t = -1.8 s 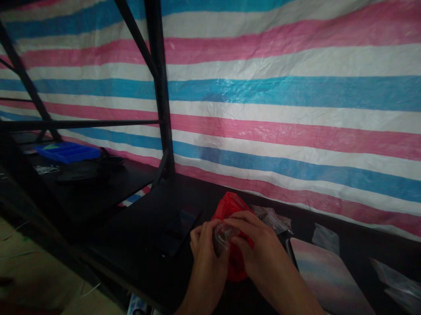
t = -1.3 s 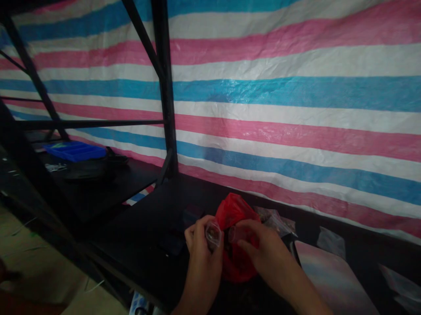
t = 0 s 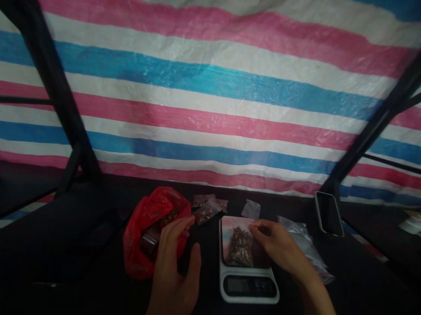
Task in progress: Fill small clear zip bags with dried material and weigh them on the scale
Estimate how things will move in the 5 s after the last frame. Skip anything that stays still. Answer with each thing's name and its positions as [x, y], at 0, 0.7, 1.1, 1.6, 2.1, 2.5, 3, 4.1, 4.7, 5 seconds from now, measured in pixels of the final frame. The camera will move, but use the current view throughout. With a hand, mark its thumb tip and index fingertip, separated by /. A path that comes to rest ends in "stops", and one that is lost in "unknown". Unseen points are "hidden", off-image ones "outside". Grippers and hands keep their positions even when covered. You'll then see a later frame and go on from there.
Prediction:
small clear zip bag with dried material: [239, 244] [240, 244] [240, 244] [223, 234] [177, 226] [180, 226] [178, 226] [180, 217] [178, 212] [166, 215]
red plastic bag of dried material: [155, 230] [155, 230] [155, 230] [155, 230] [155, 230] [155, 230] [155, 230] [155, 230] [164, 234] [163, 234]
left hand: [191, 238]/[193, 220] [188, 240]/[193, 229] [188, 241]/[193, 229] [204, 238]/[205, 225] [169, 218]/[176, 223] [171, 232]/[177, 226] [173, 233]/[175, 226] [171, 233]/[175, 212] [143, 226]/[161, 217] [134, 230]/[148, 206]
right hand: [249, 225]/[247, 234] [255, 223]/[255, 236] [253, 224]/[256, 240] [228, 214]/[227, 223] [182, 203]/[176, 209] [178, 208]/[173, 215] [175, 210]/[170, 221] [180, 203]/[184, 210] [181, 190]/[184, 197] [170, 199]/[168, 205]

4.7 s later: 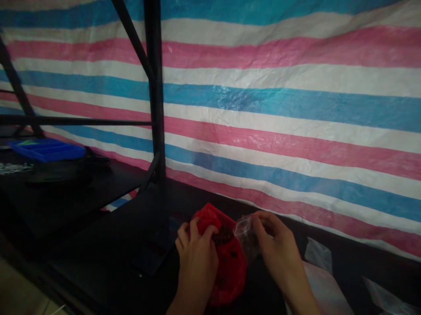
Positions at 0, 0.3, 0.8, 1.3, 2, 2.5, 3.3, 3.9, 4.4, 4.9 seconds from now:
small clear zip bag with dried material: [247, 236] [226, 233] [222, 231] [233, 237] [332, 301] [335, 309] [325, 302] [235, 249] [197, 242] [202, 248]
small clear scoop cup: hidden hidden hidden hidden hidden hidden hidden hidden [211, 259] [198, 246]
left hand: [205, 239]/[217, 233] [198, 240]/[209, 218] [193, 246]/[201, 215] [196, 238]/[205, 219] [221, 234]/[228, 233] [232, 246]/[241, 250] [228, 255]/[237, 261] [240, 246]/[239, 239] [201, 239]/[204, 230] [202, 246]/[214, 236]
right hand: [251, 213]/[249, 219] [230, 217]/[227, 222] [221, 215]/[220, 221] [231, 215]/[229, 221] [329, 263]/[322, 269] [345, 263]/[330, 262] [327, 272]/[320, 269] [261, 240]/[255, 235] [227, 258]/[220, 260] [205, 240]/[193, 234]

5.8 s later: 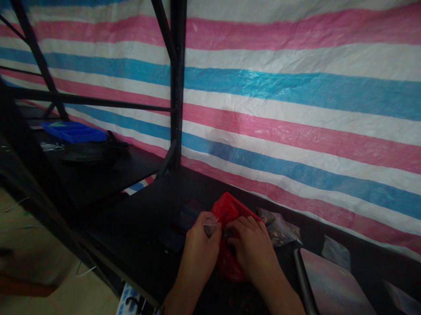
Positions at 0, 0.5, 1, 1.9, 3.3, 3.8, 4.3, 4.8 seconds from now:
small clear zip bag with dried material: [210, 227] [222, 226] [225, 228] [218, 222] [330, 284] [330, 284] [330, 281] [210, 240]
small clear scoop cup: [230, 236] [240, 220] [238, 220] [233, 239] stops
left hand: [218, 221]/[218, 220] [229, 226]/[231, 221] [231, 224]/[234, 224] [229, 219]/[222, 207] unknown
right hand: [236, 235]/[225, 231] [249, 224]/[239, 214] [247, 226]/[236, 216] [242, 226]/[240, 212] [397, 270]/[377, 272] [366, 263]/[348, 264] [348, 265]/[337, 253] [240, 232]/[234, 228]

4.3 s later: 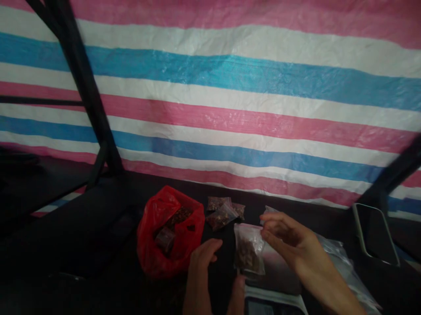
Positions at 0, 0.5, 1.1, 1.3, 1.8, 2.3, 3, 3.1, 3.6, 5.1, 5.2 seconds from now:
small clear zip bag with dried material: [249, 249] [132, 251] [121, 244] [119, 244] [156, 241] [158, 242] [226, 228] [253, 244] [261, 247] [214, 250] [212, 248]
small clear scoop cup: [165, 238] [165, 238] [162, 236] [164, 233] [162, 229] [174, 225] [160, 234] stops
left hand: [233, 272]/[216, 241] [144, 234]/[128, 225] [126, 235]/[126, 227] [123, 236]/[122, 227] [153, 233]/[160, 226] [154, 232]/[155, 226] [199, 249]/[174, 212] [201, 251]/[179, 214] [198, 247]/[190, 224] [216, 234]/[221, 236] [214, 232]/[219, 234]
right hand: [257, 231]/[255, 222] [161, 232]/[156, 229] [163, 242]/[148, 232] [167, 235]/[156, 226] [159, 234]/[135, 233] [169, 230]/[151, 224] [233, 222]/[234, 225] [258, 229]/[258, 233] [298, 227]/[289, 227] [220, 234]/[222, 227] [218, 228]/[222, 225]

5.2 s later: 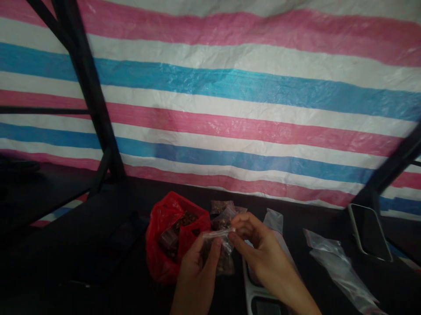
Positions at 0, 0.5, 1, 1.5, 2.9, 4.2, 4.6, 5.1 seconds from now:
small clear zip bag with dried material: [220, 251] [216, 252] [217, 250] [225, 246] [222, 215] [222, 215] hidden hidden
small clear zip bag: [274, 220] [274, 220] [274, 220] [274, 220] [275, 209] [169, 272] [160, 241] [153, 242]
left hand: [223, 234]/[226, 237] [214, 233]/[221, 236] [213, 235]/[218, 235] [218, 241]/[220, 233] [206, 252]/[209, 242] [172, 264]/[181, 260] [159, 238]/[168, 234] [153, 234]/[163, 236]
right hand: [227, 231]/[231, 228] [218, 230]/[221, 223] [215, 234]/[218, 219] [223, 230]/[221, 216] [276, 212]/[271, 216] [198, 242]/[198, 252] [176, 243]/[179, 232] [186, 245]/[190, 245]

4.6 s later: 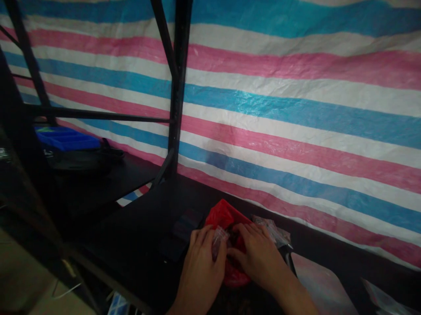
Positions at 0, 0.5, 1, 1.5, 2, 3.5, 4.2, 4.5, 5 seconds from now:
small clear zip bag: [220, 241] [216, 239] [220, 233] [221, 243] [207, 229] [229, 235] [215, 247] [206, 242] [209, 240]
small clear scoop cup: [227, 242] [227, 242] [241, 244] [251, 239] [238, 236] [245, 221] [246, 241] [237, 243] [235, 247]
red plastic bag of dried material: [230, 241] [230, 241] [238, 248] [240, 249] [231, 246] [238, 247] [238, 247] [235, 245] [238, 247]
left hand: [221, 238]/[223, 235] [218, 232]/[221, 237] [221, 233]/[221, 229] [223, 238]/[226, 238] [212, 219]/[220, 224] [231, 237]/[228, 222] [219, 258]/[215, 233] [217, 250]/[209, 229] [222, 243]/[216, 228]
right hand: [229, 246]/[229, 236] [244, 251]/[245, 253] [254, 244]/[248, 241] [254, 239]/[244, 237] [246, 242]/[233, 238] [248, 226]/[233, 215] [252, 249]/[242, 242] [246, 252]/[234, 242] [239, 251]/[226, 245]

